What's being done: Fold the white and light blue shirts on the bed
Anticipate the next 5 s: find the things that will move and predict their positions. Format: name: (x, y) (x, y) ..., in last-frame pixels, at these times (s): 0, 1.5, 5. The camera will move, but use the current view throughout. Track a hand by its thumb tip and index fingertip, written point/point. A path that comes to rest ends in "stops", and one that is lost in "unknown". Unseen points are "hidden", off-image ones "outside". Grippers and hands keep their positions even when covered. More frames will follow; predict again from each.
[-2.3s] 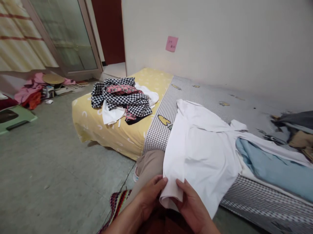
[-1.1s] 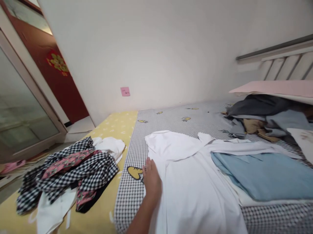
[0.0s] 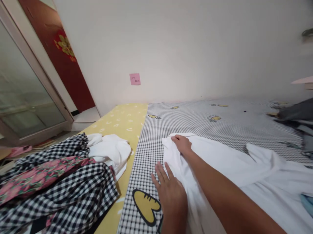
white long-sleeved shirt: (220, 189) (222, 199) outside
left hand: (173, 178)/(166, 164) (170, 176)/(168, 162) (187, 144)/(183, 148)
right hand: (172, 137)/(172, 141) (267, 125)/(265, 125) unknown

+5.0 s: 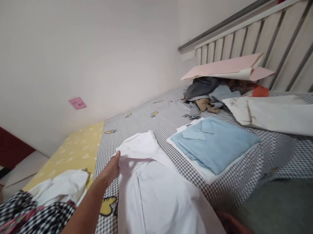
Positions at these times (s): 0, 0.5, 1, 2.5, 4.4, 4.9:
white long-sleeved shirt: (156, 194) (151, 187) (152, 199) (163, 225) (147, 183) (143, 182)
left hand: (120, 151)/(123, 154) (113, 139)/(119, 139) (117, 179)/(119, 175) outside unknown

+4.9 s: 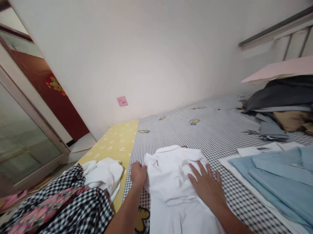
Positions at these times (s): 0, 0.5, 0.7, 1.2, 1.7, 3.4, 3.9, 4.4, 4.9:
white long-sleeved shirt: (179, 201) (182, 211) (183, 215) (183, 212) (184, 207) outside outside outside outside
right hand: (192, 175)/(192, 165) (193, 174)/(192, 164) (193, 174)/(192, 164) (193, 175)/(193, 166) (201, 176)/(194, 164) unknown

